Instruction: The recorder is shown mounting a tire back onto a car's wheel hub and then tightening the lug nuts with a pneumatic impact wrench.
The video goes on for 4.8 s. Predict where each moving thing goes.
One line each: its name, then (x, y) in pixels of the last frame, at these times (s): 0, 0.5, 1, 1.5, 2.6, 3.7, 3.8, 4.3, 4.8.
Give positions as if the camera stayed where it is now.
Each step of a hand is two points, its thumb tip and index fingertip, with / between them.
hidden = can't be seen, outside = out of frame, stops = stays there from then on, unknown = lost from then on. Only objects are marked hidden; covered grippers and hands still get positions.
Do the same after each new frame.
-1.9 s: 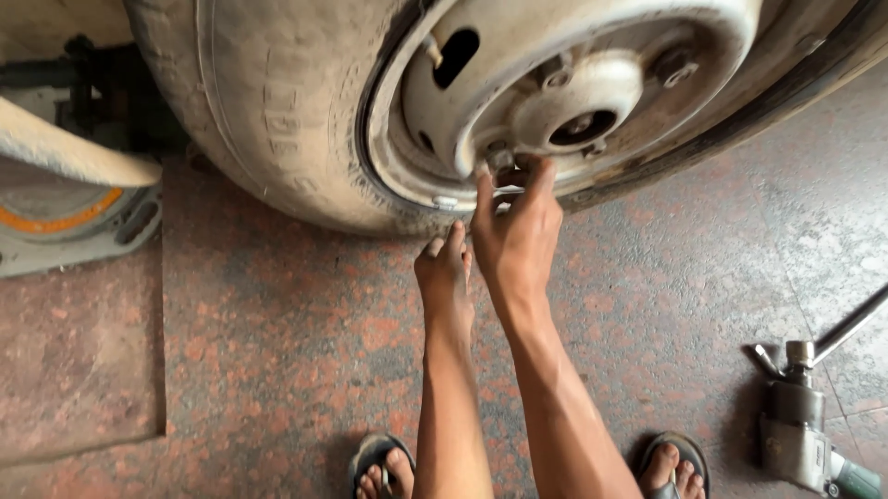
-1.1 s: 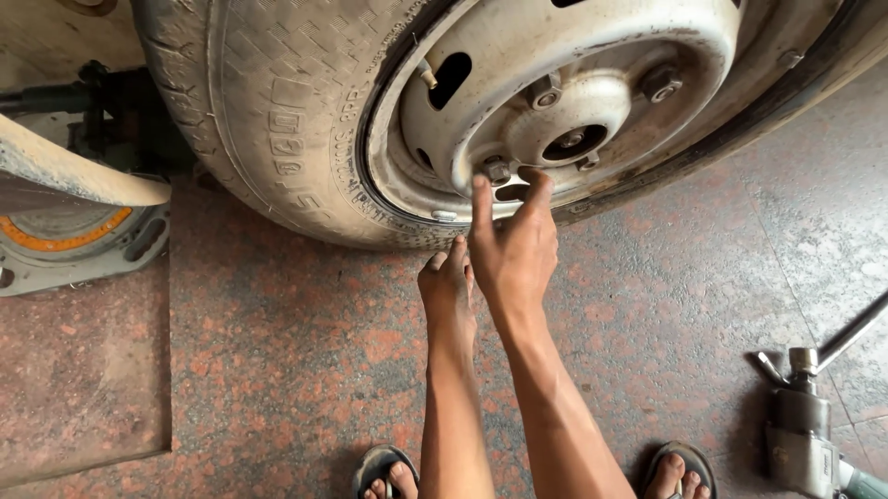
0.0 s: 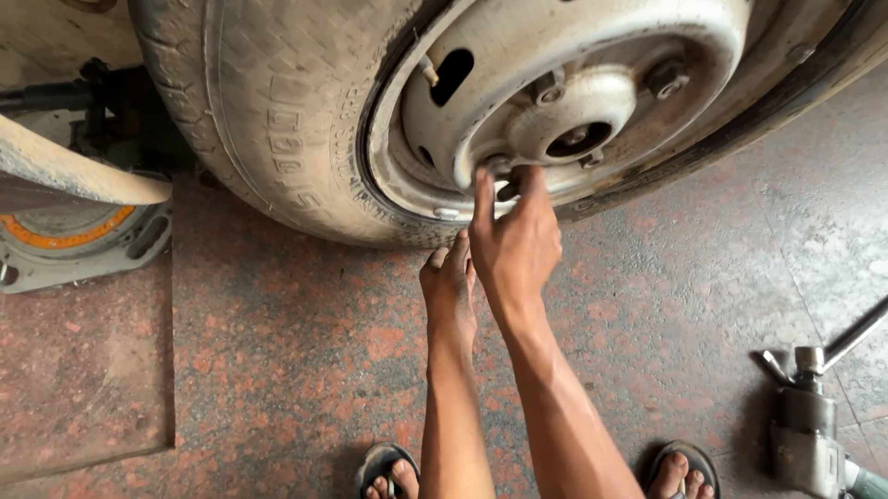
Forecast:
steel lug nut: (498, 166) (496, 169) (496, 169) (495, 176) (496, 172) (493, 178) (505, 170) (481, 171) (481, 171)
left hand: (465, 231)/(469, 242) (464, 234)/(462, 240) (463, 226)/(469, 238) (467, 203)/(474, 227) (476, 196)/(478, 230) (464, 215)/(466, 233) (465, 215)/(467, 233) (509, 235)/(491, 264) (500, 229)/(506, 249)
right hand: (491, 168)/(509, 171) (485, 169)/(518, 157) (488, 175)/(517, 173) (488, 170)/(508, 173) (490, 163)/(502, 177) (482, 165)/(503, 174) (495, 165)/(511, 181) (659, 82)/(700, 65) (646, 86)/(662, 97)

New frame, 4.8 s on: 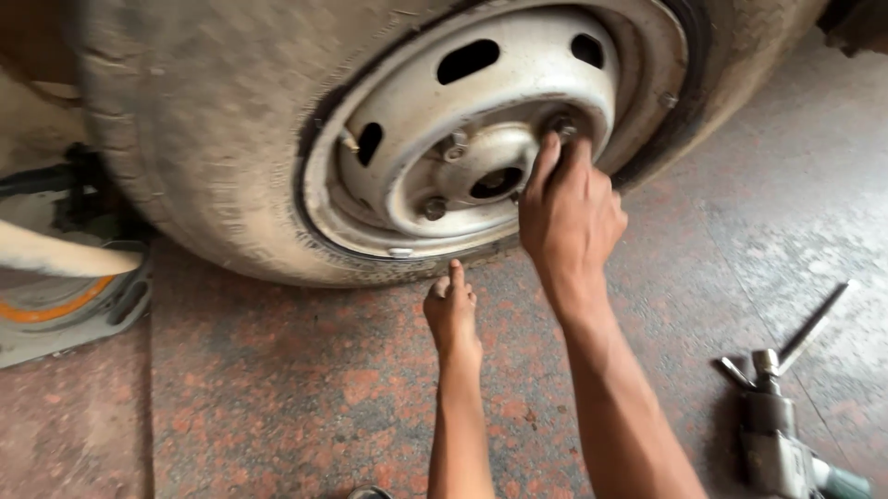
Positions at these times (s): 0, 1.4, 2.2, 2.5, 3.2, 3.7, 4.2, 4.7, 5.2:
pneumatic impact wrench: (773, 438) (773, 438) (773, 438) (773, 438) (773, 438) (773, 438) (773, 438) (714, 400) (636, 430)
left hand: (455, 264)/(467, 280) (441, 292)/(454, 293) (495, 229)/(494, 247) (486, 229)/(486, 239) (482, 237)/(479, 246) (519, 250)/(527, 252) (657, 326)/(639, 332) (664, 339)/(642, 336) (577, 321)/(614, 340)
right hand: (542, 139)/(562, 145) (441, 155)/(458, 171) (531, 185)/(515, 201) (535, 183)/(505, 207) (525, 185)/(506, 208) (573, 235)/(561, 234) (827, 467)/(804, 403) (776, 421)/(752, 375) (711, 439)/(663, 374)

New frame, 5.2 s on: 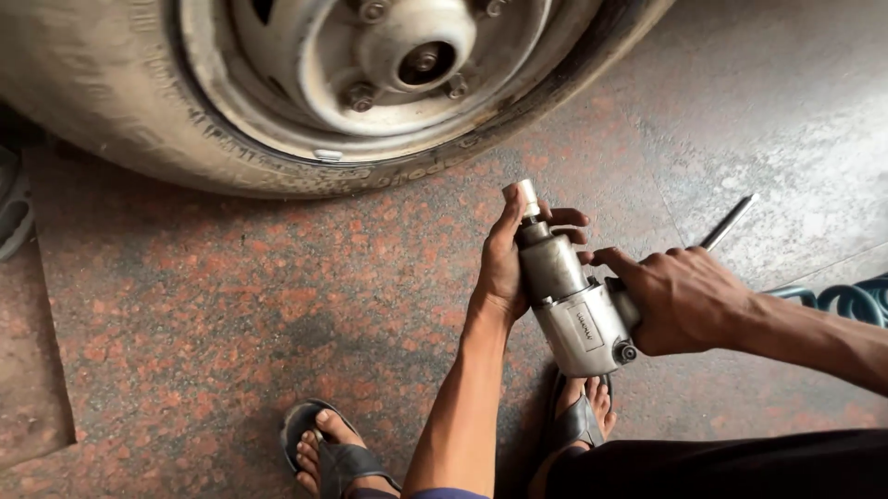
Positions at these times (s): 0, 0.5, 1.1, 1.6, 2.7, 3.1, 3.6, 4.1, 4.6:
pneumatic impact wrench: (569, 302) (528, 266) (507, 216) (507, 183) (480, 170) (454, 136) (453, 130) (452, 142) (456, 140)
left hand: (511, 191)/(549, 213) (482, 165)/(523, 188) (454, 129)/(489, 150) (452, 97)/(489, 114) (393, 70)/(445, 68) (375, 2)/(423, 23) (369, 1)/(424, 14) (370, 1)/(433, 20) (372, 8)/(429, 24)
right hand: (640, 311)/(599, 257) (587, 336)/(568, 226) (559, 243)/(556, 202) (558, 172)/(564, 172) (547, 172)/(534, 134) (524, 143)/(514, 102) (523, 130)/(520, 103) (527, 138)/(521, 113) (534, 134)/(525, 114)

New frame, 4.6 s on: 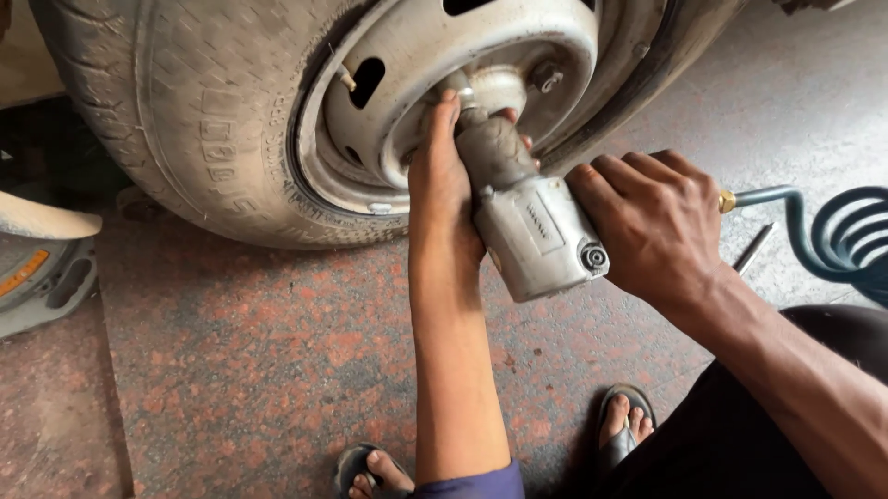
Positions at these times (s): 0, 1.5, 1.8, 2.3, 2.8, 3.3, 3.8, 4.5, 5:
pneumatic impact wrench: (524, 209) (529, 216) (531, 217) (532, 217) (531, 216) (530, 216) (530, 217) (556, 258) (552, 239)
left hand: (448, 96)/(493, 105) (445, 87)/(501, 110) (446, 87)/(504, 113) (448, 85)/(505, 112) (449, 87)/(503, 113) (451, 88)/(504, 114) (451, 87)/(503, 112) (479, 147)/(525, 167) (497, 166)/(523, 172)
right hand: (587, 196)/(579, 179) (585, 209)/(581, 180) (584, 212)/(581, 182) (586, 208)/(585, 185) (584, 213)/(587, 188) (585, 212)/(587, 190) (587, 212)/(591, 192) (616, 255)/(607, 228) (596, 229)/(594, 216)

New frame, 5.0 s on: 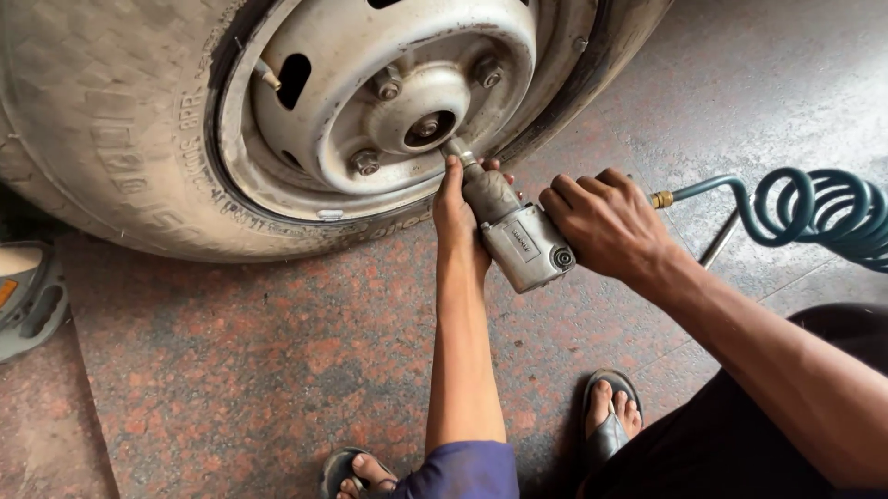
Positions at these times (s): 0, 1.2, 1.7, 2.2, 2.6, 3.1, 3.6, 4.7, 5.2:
pneumatic impact wrench: (513, 226) (503, 224) (505, 224) (504, 226) (505, 224) (504, 224) (507, 224) (501, 239) (483, 203)
left hand: (452, 155)/(480, 159) (448, 145)/(481, 153) (449, 144)/(470, 139) (450, 142)/(469, 140) (445, 142)/(473, 140) (446, 143)/(472, 139) (445, 142)/(473, 139) (432, 144)/(468, 148) (380, 95)/(444, 87)
right hand: (557, 213)/(554, 200) (552, 219)/(553, 202) (554, 217)/(553, 201) (553, 218)/(555, 204) (551, 216)/(555, 204) (553, 217)/(555, 203) (555, 219)/(557, 202) (569, 234)/(549, 201) (545, 200)/(536, 162)

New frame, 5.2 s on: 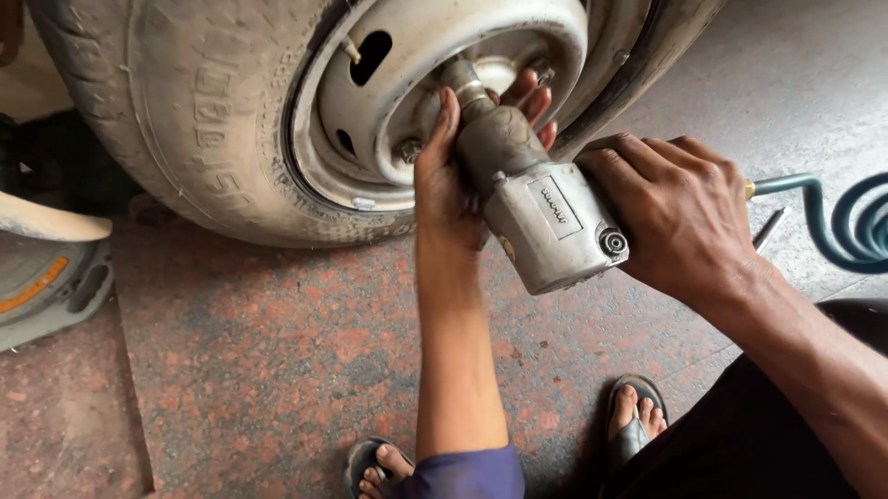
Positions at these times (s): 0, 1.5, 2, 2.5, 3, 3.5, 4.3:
pneumatic impact wrench: (534, 197) (485, 244) (476, 244) stops
left hand: (445, 92)/(503, 87) (415, 164)/(452, 166) (407, 156)/(445, 157) stops
right hand: (593, 197)/(588, 160) (537, 243)/(520, 212) (522, 234)/(530, 229) stops

